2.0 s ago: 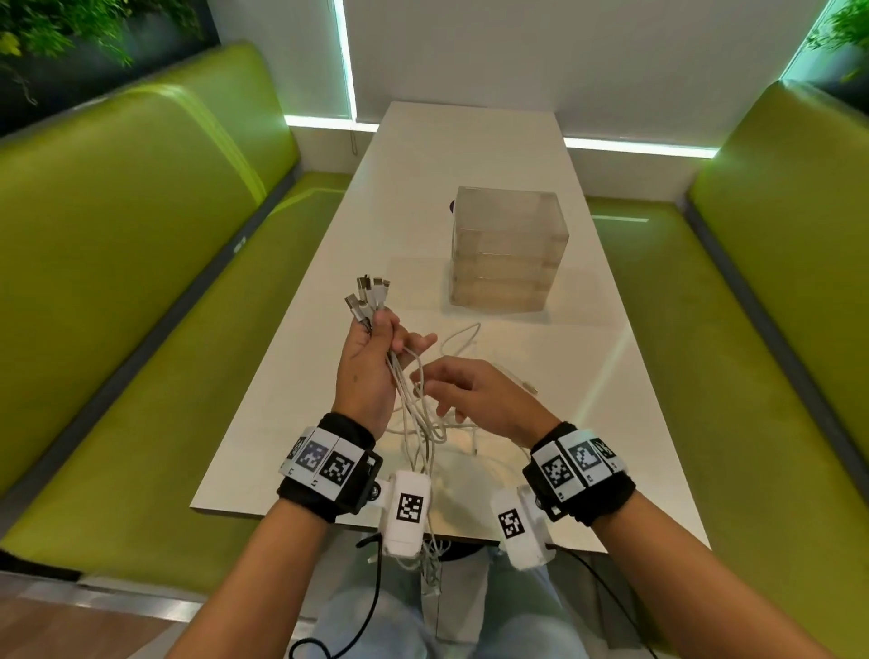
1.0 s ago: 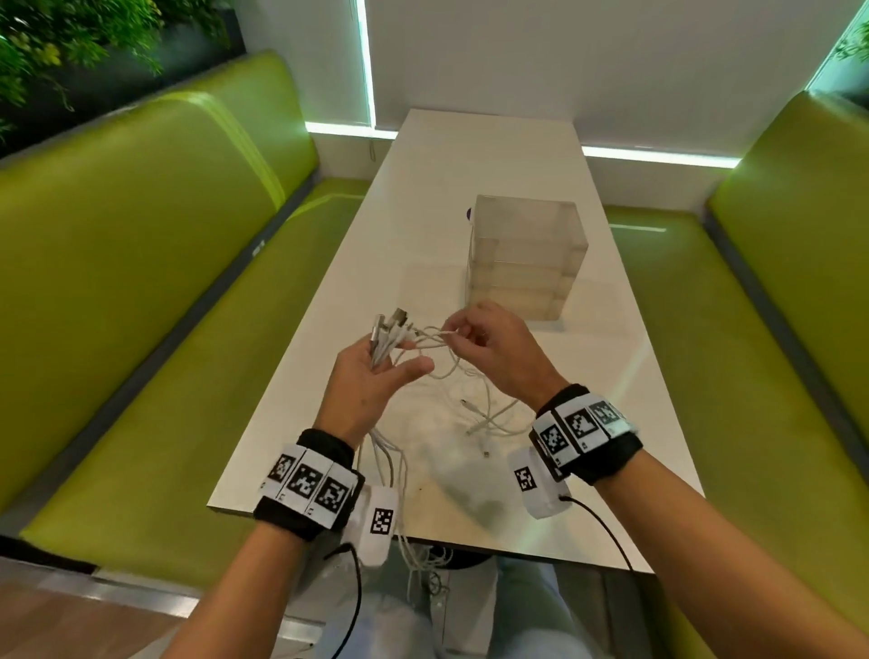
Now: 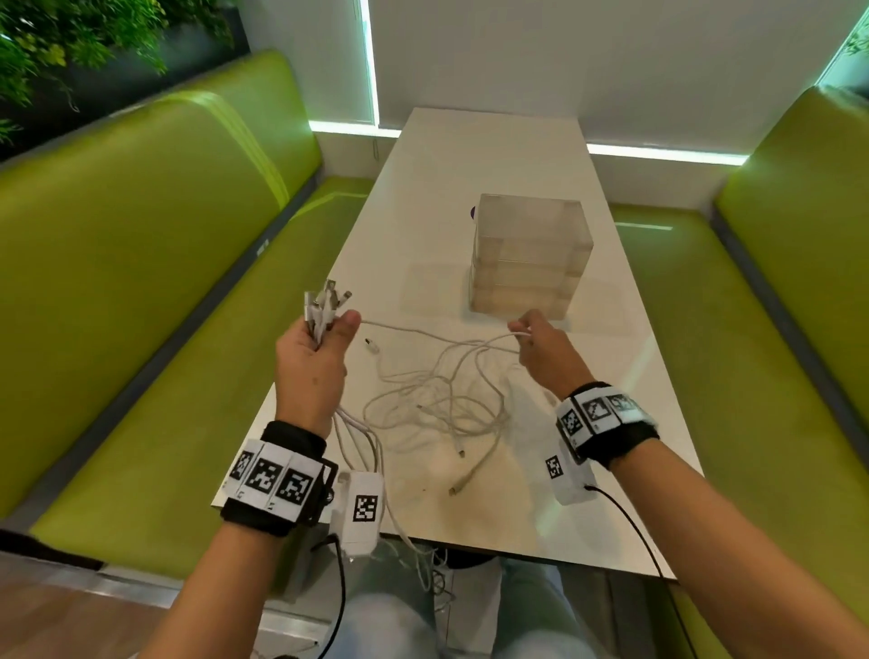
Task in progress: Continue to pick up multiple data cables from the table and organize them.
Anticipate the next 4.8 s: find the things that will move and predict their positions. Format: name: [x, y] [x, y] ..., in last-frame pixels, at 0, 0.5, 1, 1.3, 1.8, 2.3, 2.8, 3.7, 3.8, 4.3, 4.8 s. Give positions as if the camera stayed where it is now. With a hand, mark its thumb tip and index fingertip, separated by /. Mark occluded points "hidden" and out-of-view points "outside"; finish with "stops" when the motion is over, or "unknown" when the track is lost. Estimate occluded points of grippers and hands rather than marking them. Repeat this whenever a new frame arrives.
bundle of white data cables: [323, 356] [398, 370] [411, 378] [361, 349] [350, 348] [391, 375] [396, 383] [404, 429] [407, 430] [381, 409] [387, 413]
white data cable: [468, 345] [469, 358] [481, 369] [455, 340] [479, 315] [491, 398] [501, 429] hidden hidden hidden hidden
left hand: [350, 309]/[351, 315] [424, 333]/[422, 344] [451, 340]/[451, 341] [382, 297]/[384, 292] [374, 298]/[377, 301] [421, 332]/[418, 351] [432, 338]/[431, 354] [433, 391]/[448, 416] [439, 397]/[452, 422] [412, 357]/[419, 381] [418, 360]/[428, 384]
right hand: [518, 333]/[516, 334] [474, 331]/[458, 331] [484, 317]/[474, 323] [454, 370]/[448, 352] [479, 345]/[469, 359] [449, 494]/[441, 494] [466, 556]/[443, 526] [481, 428]/[495, 378] [481, 414]/[503, 365] [470, 589]/[442, 582] [493, 496]/[494, 481]

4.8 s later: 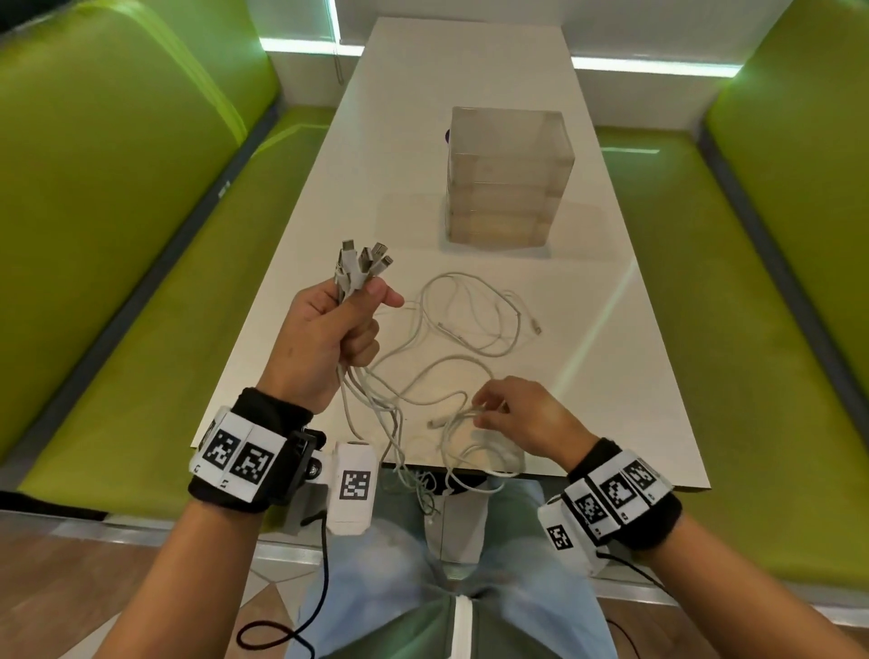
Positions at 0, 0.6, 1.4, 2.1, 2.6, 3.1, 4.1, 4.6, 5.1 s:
bundle of white data cables: [354, 337] [354, 339] [391, 327] [402, 326] [385, 319] [330, 315] [322, 304] [379, 319] [357, 311]
left hand: [384, 279]/[396, 305] [380, 280]/[394, 302] [390, 275]/[415, 284] [395, 273]/[427, 266] [371, 261]/[392, 271] [323, 244]/[350, 265] [308, 234]/[336, 253] [404, 269]/[414, 280] [372, 258]/[387, 262]
right hand: [474, 420]/[474, 407] [480, 470]/[470, 478] [444, 296]/[443, 299] [427, 285]/[426, 302] [402, 330]/[421, 344] [455, 275]/[447, 305] [446, 282]/[443, 299] [407, 252]/[432, 245] [417, 269]/[414, 289]

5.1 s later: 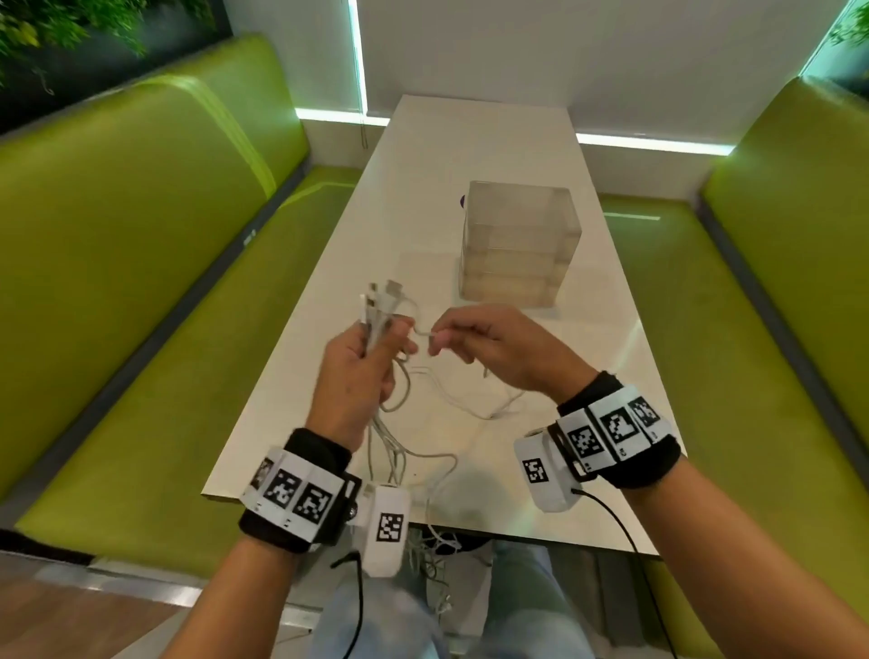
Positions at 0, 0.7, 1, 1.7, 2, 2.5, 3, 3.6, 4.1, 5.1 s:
bundle of white data cables: [379, 370] [321, 367] [349, 374] [387, 424] [405, 445] [386, 430] [406, 439] [376, 402] [405, 397] [336, 385]
left hand: [396, 321]/[409, 325] [324, 302]/[330, 320] [366, 315]/[371, 329] [424, 375]/[426, 387] [443, 414]/[441, 424] [414, 381]/[429, 385] [448, 411]/[451, 405] [387, 340]/[389, 365] [420, 345]/[441, 360] [332, 310]/[352, 331]
right hand: [437, 333]/[433, 351] [481, 390]/[477, 394] [452, 459]/[448, 454] [468, 509]/[460, 498] [480, 428]/[472, 391] [475, 482]/[468, 478] [457, 434]/[459, 438] [534, 394]/[535, 369] [515, 371]/[495, 389] [506, 454]/[511, 463]

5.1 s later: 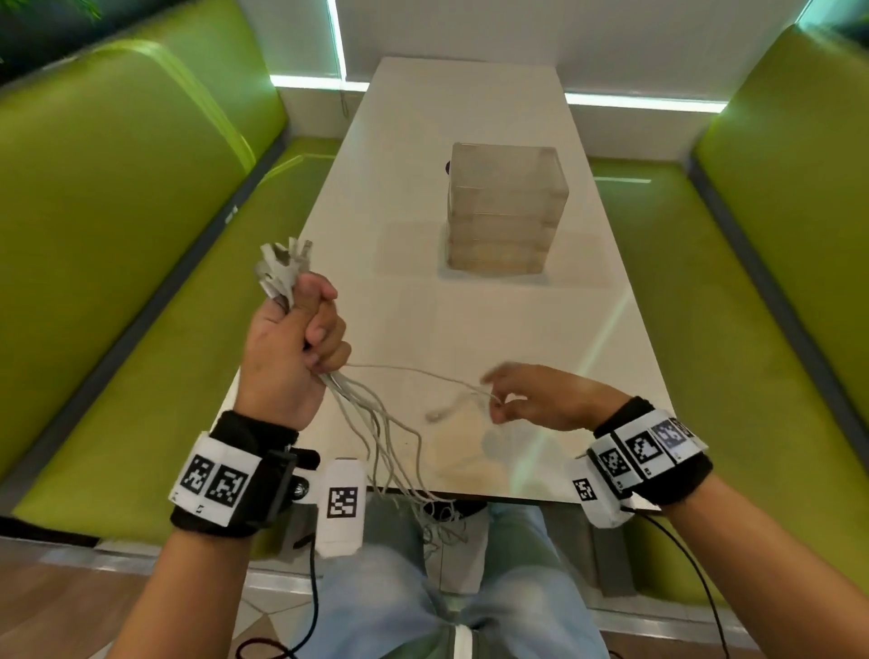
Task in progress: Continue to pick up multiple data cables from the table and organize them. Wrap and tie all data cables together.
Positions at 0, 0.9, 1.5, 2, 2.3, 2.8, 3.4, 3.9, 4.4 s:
bundle of white data cables: [315, 353] [360, 360] [417, 354] [418, 346] [458, 356] [478, 352] [474, 367] [463, 339] [453, 374]
left hand: [306, 276]/[328, 298] [359, 277]/[376, 302] [419, 269]/[433, 294] [423, 253]/[435, 282] [474, 320]/[494, 313] [484, 359]/[501, 387] [477, 346]/[460, 394] [468, 344]/[469, 363] [442, 325]/[462, 310]
right hand: [495, 419]/[500, 428] [458, 494]/[446, 454] [410, 399]/[414, 430] [404, 448]/[404, 432] [430, 317]/[431, 288] [470, 261]/[472, 319] [478, 380]/[484, 383] [495, 339]/[506, 370] [432, 391]/[440, 412]

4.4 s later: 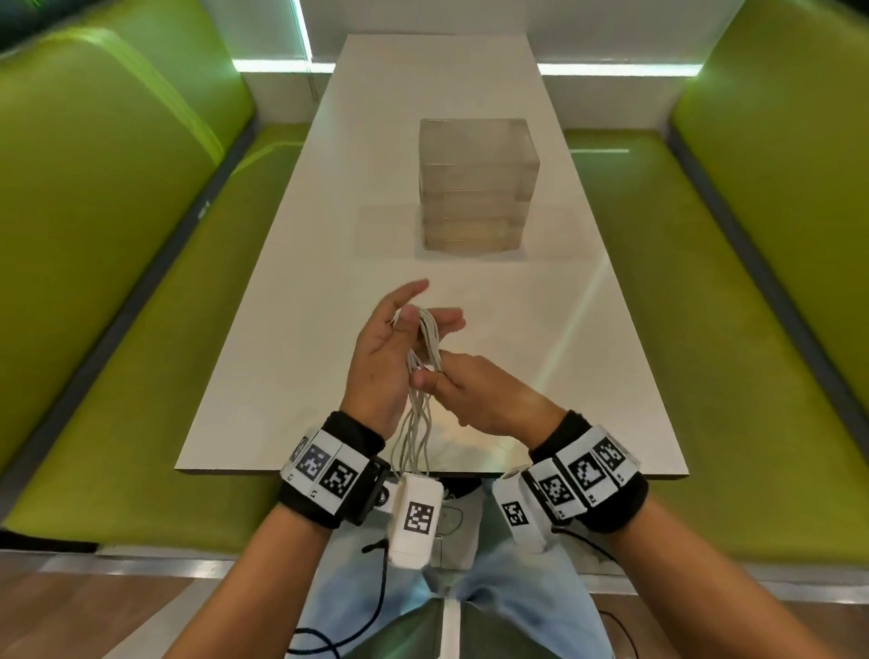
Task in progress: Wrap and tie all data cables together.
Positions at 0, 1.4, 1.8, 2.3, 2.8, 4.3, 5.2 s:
bundle of white data cables: [426, 353] [481, 321] [485, 313] [464, 388] [462, 401] [491, 344] [430, 386]
left hand: [412, 305]/[432, 289] [459, 354]/[478, 353] [471, 369]/[476, 387] [430, 347]/[463, 424] [475, 402]/[453, 433] [453, 385]/[453, 431] [397, 342]/[428, 336]
right hand: [407, 372]/[418, 393] [469, 304]/[458, 343] [476, 299]/[466, 328] [481, 403]/[494, 416] [465, 416]/[471, 422] [497, 354]/[532, 367] [405, 421]/[440, 413]

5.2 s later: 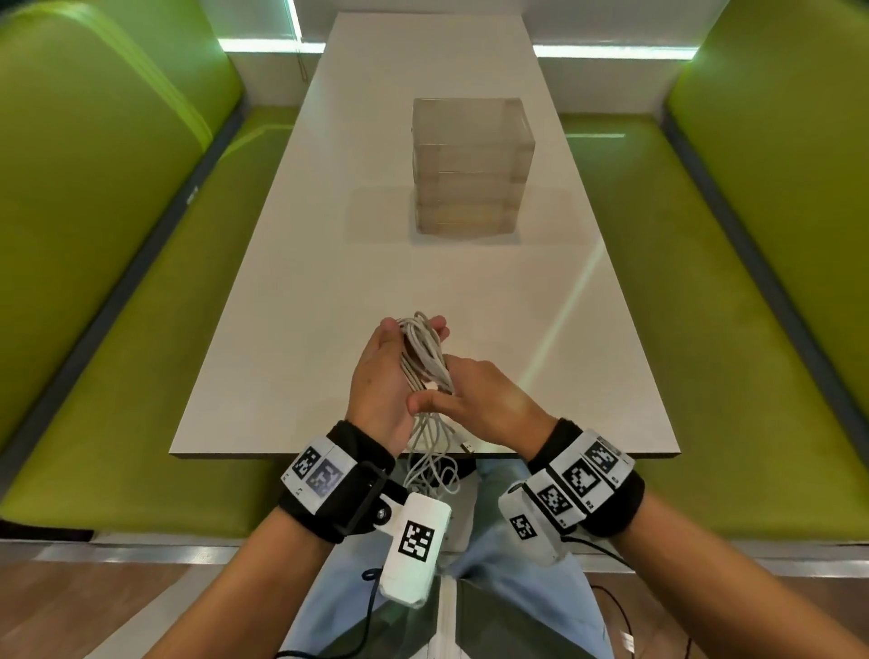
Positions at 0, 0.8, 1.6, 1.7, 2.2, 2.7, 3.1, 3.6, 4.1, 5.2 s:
bundle of white data cables: [426, 367] [423, 374] [451, 350] [476, 328] [500, 303] [488, 306] [509, 294] [505, 285] [516, 271] [519, 271]
left hand: [393, 322]/[424, 316] [439, 332]/[431, 337] [451, 345]/[426, 300] [464, 386]/[437, 321] [407, 352]/[419, 363] [446, 366]/[445, 370] [391, 334]/[402, 355] [429, 337]/[452, 333] [485, 405]/[491, 399] [384, 351]/[395, 348]
right hand: [401, 402]/[436, 394] [408, 405]/[410, 425] [430, 356]/[434, 392] [453, 321]/[451, 357] [477, 295]/[481, 323] [465, 300]/[471, 332] [482, 294]/[481, 325] [482, 278]/[475, 307] [500, 245]/[485, 275] [499, 250]/[494, 282]

